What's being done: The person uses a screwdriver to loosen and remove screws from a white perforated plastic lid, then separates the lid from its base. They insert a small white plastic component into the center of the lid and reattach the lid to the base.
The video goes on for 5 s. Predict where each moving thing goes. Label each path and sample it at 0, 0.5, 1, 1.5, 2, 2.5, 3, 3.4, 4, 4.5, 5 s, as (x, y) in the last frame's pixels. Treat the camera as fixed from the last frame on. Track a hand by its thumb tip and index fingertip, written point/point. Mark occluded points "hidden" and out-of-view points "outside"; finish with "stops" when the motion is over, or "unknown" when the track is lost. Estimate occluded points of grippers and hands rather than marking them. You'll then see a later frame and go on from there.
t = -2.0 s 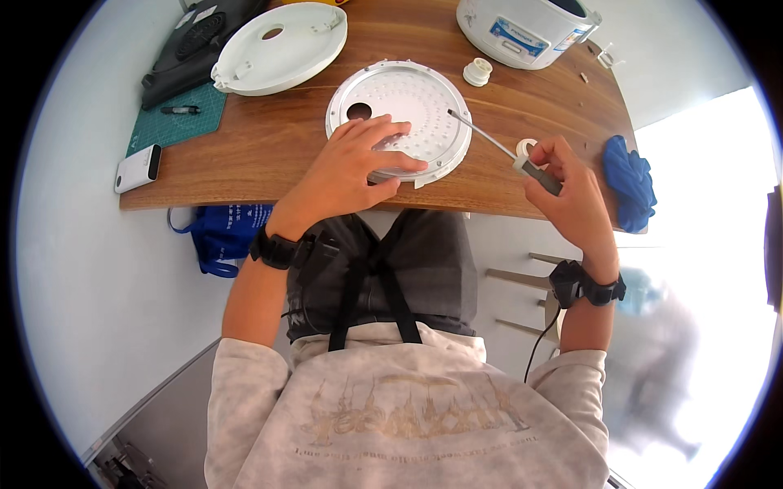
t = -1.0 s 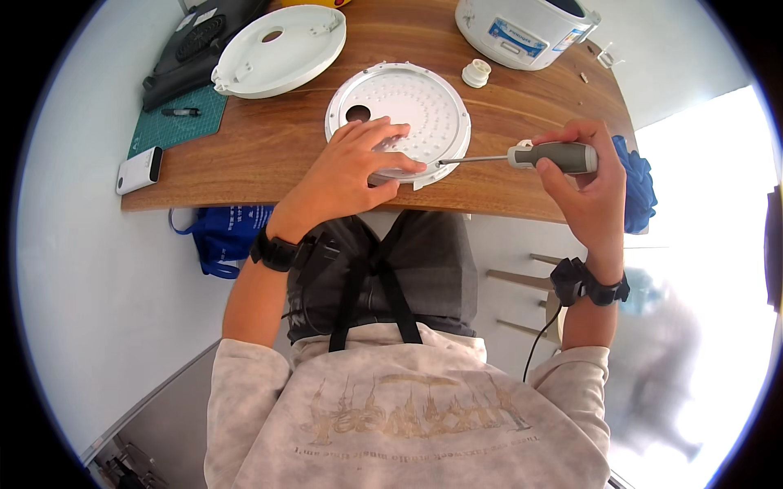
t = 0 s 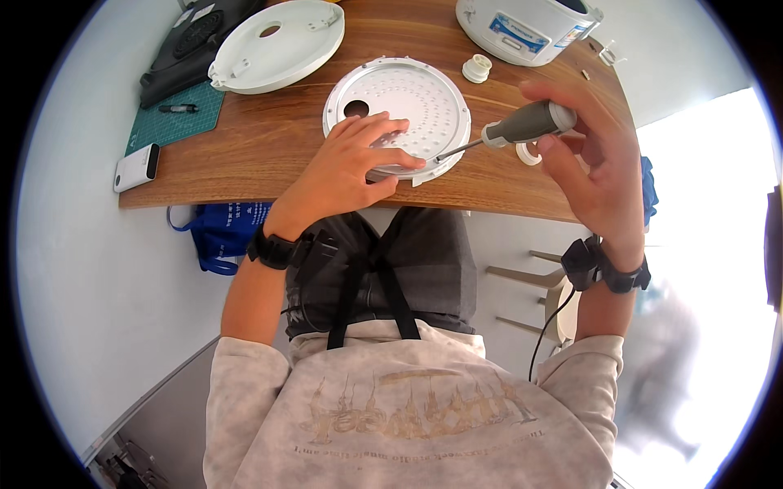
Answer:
grey-handled screwdriver: (498, 133) (482, 121) (487, 112) (510, 149) (519, 151) (518, 156) (521, 156) (521, 153) (519, 154) (503, 137) (498, 130)
left hand: (388, 178)/(414, 166) (390, 178)/(416, 165) (397, 175)/(417, 164) (424, 169)/(409, 165) (427, 169)/(426, 156) stops
right hand: (541, 133)/(528, 93) (481, 100)/(503, 80) (476, 77)/(508, 79) (522, 142)/(525, 138) (531, 160)/(537, 146) (534, 167)/(534, 146) (538, 168)/(536, 144) (537, 167)/(537, 143) (536, 169)/(531, 143) (515, 143)/(506, 118) (495, 92)/(523, 95)

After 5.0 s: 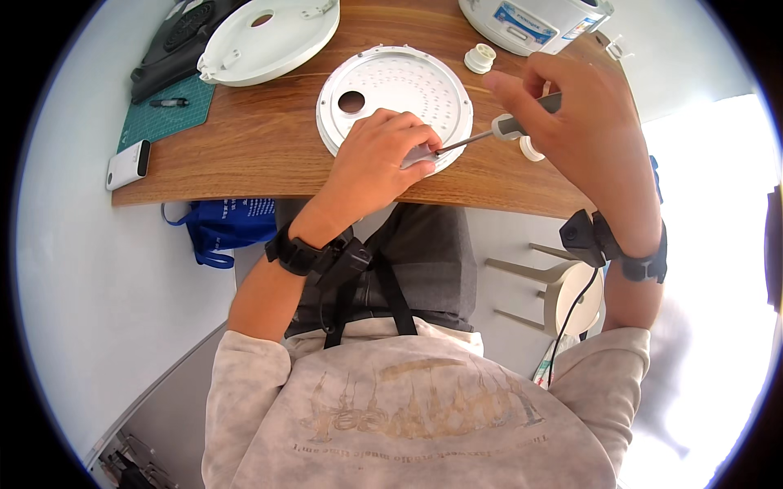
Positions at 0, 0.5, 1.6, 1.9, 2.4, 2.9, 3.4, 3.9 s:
grey-handled screwdriver: (504, 127) (476, 105) (483, 103) (492, 115) (491, 109) (484, 117) (480, 109) (497, 108)
right hand: (502, 86)/(532, 90) (463, 50)/(494, 43) (478, 67)/(505, 34) (493, 80)/(527, 66) (498, 76)/(517, 51) (500, 116)/(498, 84) (489, 96)/(497, 64) (522, 91)/(528, 72)

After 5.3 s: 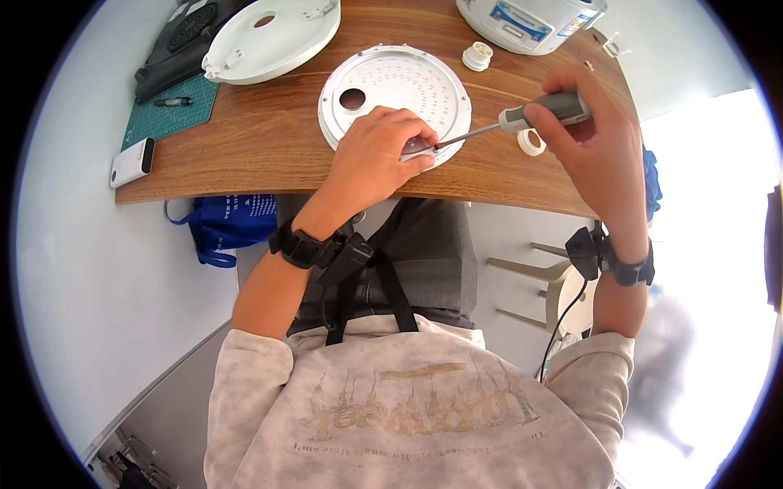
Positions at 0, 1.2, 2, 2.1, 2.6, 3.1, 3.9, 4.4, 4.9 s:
grey-handled screwdriver: (513, 120) (494, 122) (472, 109) (474, 108) (493, 110) (488, 113) (490, 112) (481, 114) (460, 114)
right hand: (531, 108)/(548, 94) (523, 126)/(521, 93) (469, 89)/(496, 58) (478, 93)/(494, 62) (510, 104)/(516, 63) (508, 104)/(515, 68) (507, 106)/(515, 67) (503, 119)/(497, 80) (462, 118)/(461, 87)

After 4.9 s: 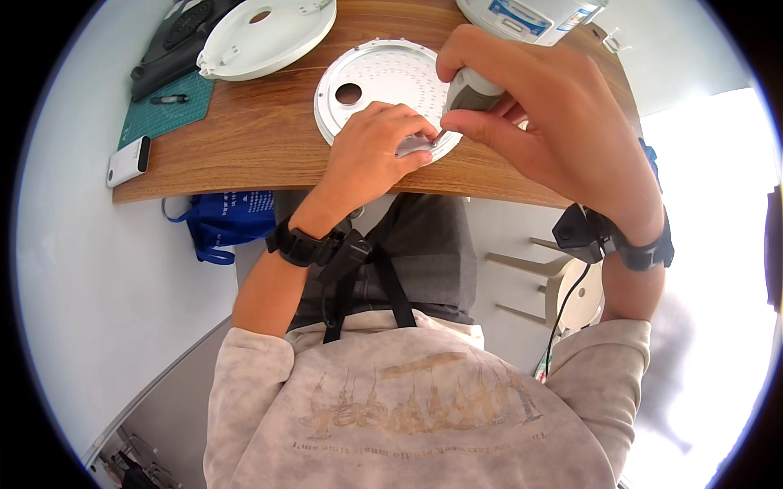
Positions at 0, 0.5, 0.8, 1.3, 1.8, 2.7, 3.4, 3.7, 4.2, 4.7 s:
grey-handled screwdriver: (459, 108) (459, 96) (479, 87) (488, 107) (482, 104) (512, 116) (537, 140) (513, 139) (492, 143) (479, 139)
white perforated round lid: (390, 103) (393, 102) (392, 101) (391, 101) (391, 101) (391, 101) (386, 103) (387, 111) (398, 118) (398, 118)
left hand: (427, 154)/(427, 139) (432, 155)/(432, 140) (431, 153)/(429, 138) (430, 154)/(429, 137) (430, 156)/(430, 140) (429, 155)/(430, 138) (401, 163)/(408, 146) (375, 173)/(390, 159) (371, 174)/(388, 167) (373, 173)/(386, 169)
right hand: (460, 113)/(460, 80) (435, 58)/(492, 48) (477, 47)/(518, 38) (532, 109)/(514, 77) (519, 102)/(507, 70) (524, 113)/(543, 103) (553, 157)/(558, 135) (529, 151)/(528, 128) (513, 158)/(497, 131) (501, 155)/(480, 125)

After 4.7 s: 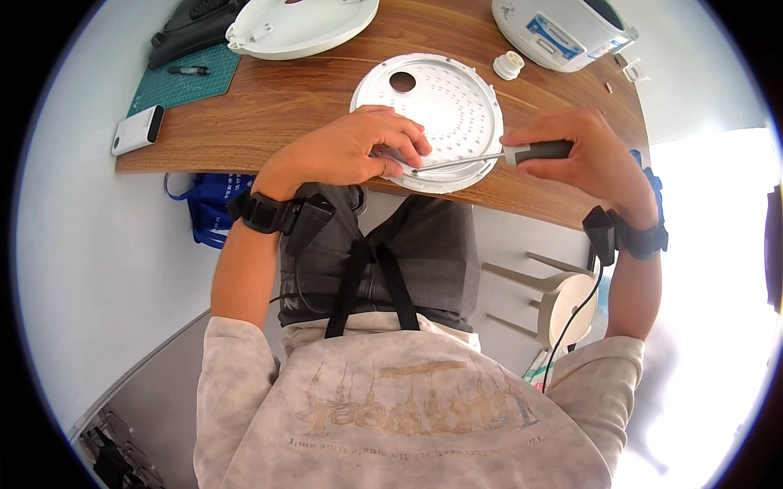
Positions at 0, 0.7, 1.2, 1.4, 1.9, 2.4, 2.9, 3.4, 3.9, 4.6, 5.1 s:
grey-handled screwdriver: (507, 154) (495, 136) (493, 181) (494, 172) (486, 175) (485, 181) (522, 175) (536, 166) (536, 145) (530, 110) (530, 111)
white perforated round lid: (427, 122) (428, 123) (429, 122) (428, 122) (427, 121) (413, 121) (411, 117) (404, 135) (411, 166) (460, 175) (456, 174)
left hand: (394, 174)/(409, 171) (397, 176)/(413, 172) (401, 177)/(416, 168) (401, 159)/(418, 151) (428, 65)/(449, 60) (386, 60)/(413, 53) (365, 78)/(403, 48) (339, 121)/(350, 95) (361, 203)/(352, 183) (461, 285)/(480, 254) (433, 114)/(433, 103)
right hand: (526, 172)/(510, 140) (516, 142)/(493, 119) (510, 196)/(499, 169) (512, 186)/(509, 167) (523, 184)/(532, 185) (510, 196)/(509, 179) (538, 187)/(549, 180) (547, 177)/(545, 158) (548, 151)/(545, 136) (540, 117)/(540, 109) (535, 121)/(545, 107)

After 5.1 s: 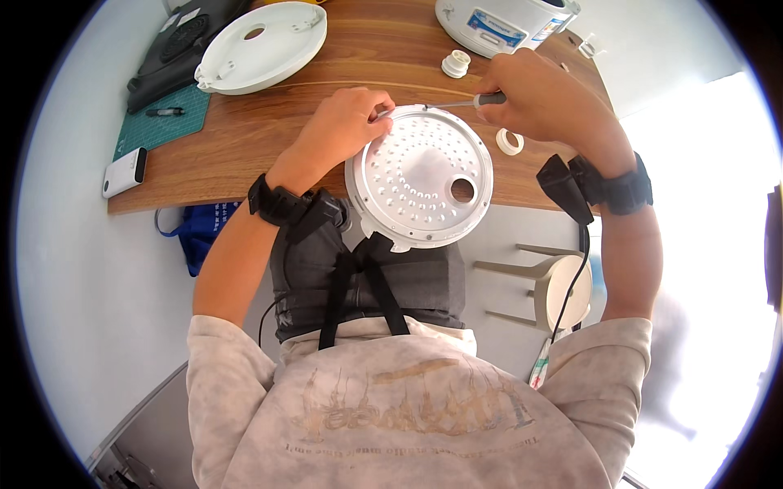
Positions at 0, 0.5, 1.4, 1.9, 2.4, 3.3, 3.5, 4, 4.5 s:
grey-handled screwdriver: (476, 101) (462, 99) (455, 102) (437, 107) (420, 125) (428, 141) (434, 145) (456, 143) (468, 128)
white perforated round lid: (420, 175) (451, 159) (447, 155) (441, 145) (427, 145) (403, 124) (394, 124) (367, 123) (355, 132)
left hand: (389, 122)/(388, 111) (412, 175)/(408, 165) (398, 86)/(435, 94) (377, 109)/(402, 108) (356, 130)/(377, 123) (356, 162)/(354, 144) (365, 172)/(354, 154) (395, 178)/(376, 163) (417, 162)/(400, 150)
right hand: (482, 110)/(491, 96) (472, 102)/(470, 88) (468, 102)/(463, 87) (448, 113)/(446, 96) (433, 128)/(431, 110) (444, 141)/(440, 126) (453, 146)/(450, 131) (470, 146)/(468, 133) (482, 132)/(482, 118)

